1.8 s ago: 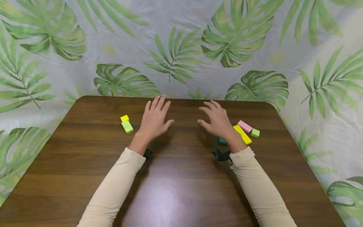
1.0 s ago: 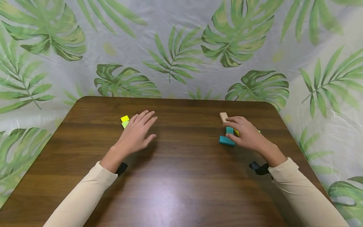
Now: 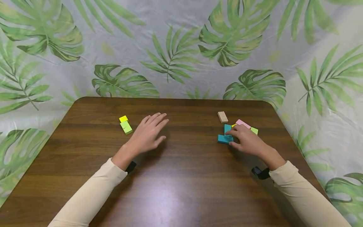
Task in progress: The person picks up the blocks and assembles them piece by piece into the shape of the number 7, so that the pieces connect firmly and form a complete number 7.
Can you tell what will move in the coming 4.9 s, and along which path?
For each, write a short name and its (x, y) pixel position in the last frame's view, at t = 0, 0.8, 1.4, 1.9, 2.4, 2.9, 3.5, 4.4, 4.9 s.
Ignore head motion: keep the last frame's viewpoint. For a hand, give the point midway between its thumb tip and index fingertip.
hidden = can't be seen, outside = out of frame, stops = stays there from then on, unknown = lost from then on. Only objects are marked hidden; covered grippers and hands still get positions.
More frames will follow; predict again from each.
left hand: (169, 128) (174, 132) (195, 135) (218, 140) (227, 140) (229, 143) (227, 145) (224, 144) (221, 145)
right hand: (229, 138) (229, 142) (230, 140) (231, 141) (241, 138) (246, 138) (247, 138) (244, 135) (234, 130)

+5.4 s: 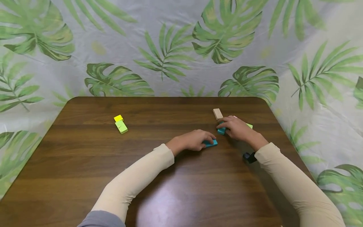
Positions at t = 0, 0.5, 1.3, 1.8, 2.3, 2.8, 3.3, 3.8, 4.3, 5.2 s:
teal block: (211, 143) (208, 145) (208, 144) (208, 144) (208, 144) (207, 144) (204, 145) (195, 147) (184, 148) (163, 153)
teal block: (222, 129) (220, 131) (220, 131) (220, 130) (220, 130) (220, 131) (219, 132) (218, 132) (218, 132) (214, 132)
left hand: (211, 144) (210, 145) (209, 145) (209, 145) (209, 145) (209, 145) (205, 146) (197, 148) (186, 151) (165, 154)
right hand: (223, 128) (219, 130) (219, 131) (219, 130) (220, 130) (222, 130) (220, 131) (219, 131) (218, 131) (215, 131)

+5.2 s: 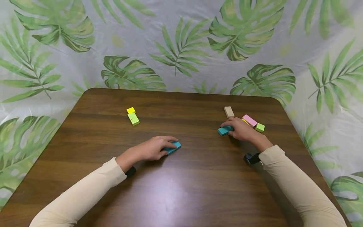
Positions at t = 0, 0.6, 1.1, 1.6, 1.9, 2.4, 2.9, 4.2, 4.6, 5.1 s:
teal block: (225, 130) (223, 130) (215, 130) (208, 130) (201, 131) (191, 133) (185, 135) (181, 138) stops
right hand: (226, 129) (223, 128) (216, 128) (209, 129) (203, 129) (193, 132) (187, 133) (183, 136) (183, 136) (183, 133)

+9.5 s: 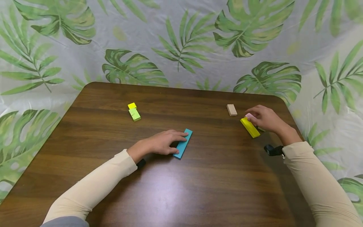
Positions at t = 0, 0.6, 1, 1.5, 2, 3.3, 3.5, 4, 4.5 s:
pink block: (251, 117) (251, 118) (251, 118) (249, 117) (249, 117) (234, 120) (232, 120) (228, 122) (219, 123)
long yellow block: (250, 127) (250, 127) (250, 127) (250, 127) (250, 127) (246, 131) stops
right hand: (248, 116) (251, 116) (252, 116) (251, 117) (250, 116) (237, 119) (234, 120) (231, 121) (222, 121)

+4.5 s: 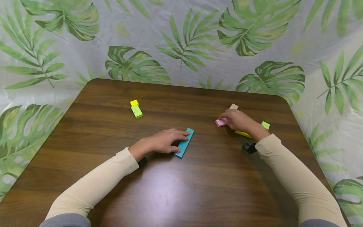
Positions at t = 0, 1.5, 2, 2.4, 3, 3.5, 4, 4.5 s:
pink block: (222, 122) (195, 126) stops
right hand: (224, 120) (197, 124) (196, 124) (196, 124) (196, 123) (197, 124) (197, 124) (204, 119)

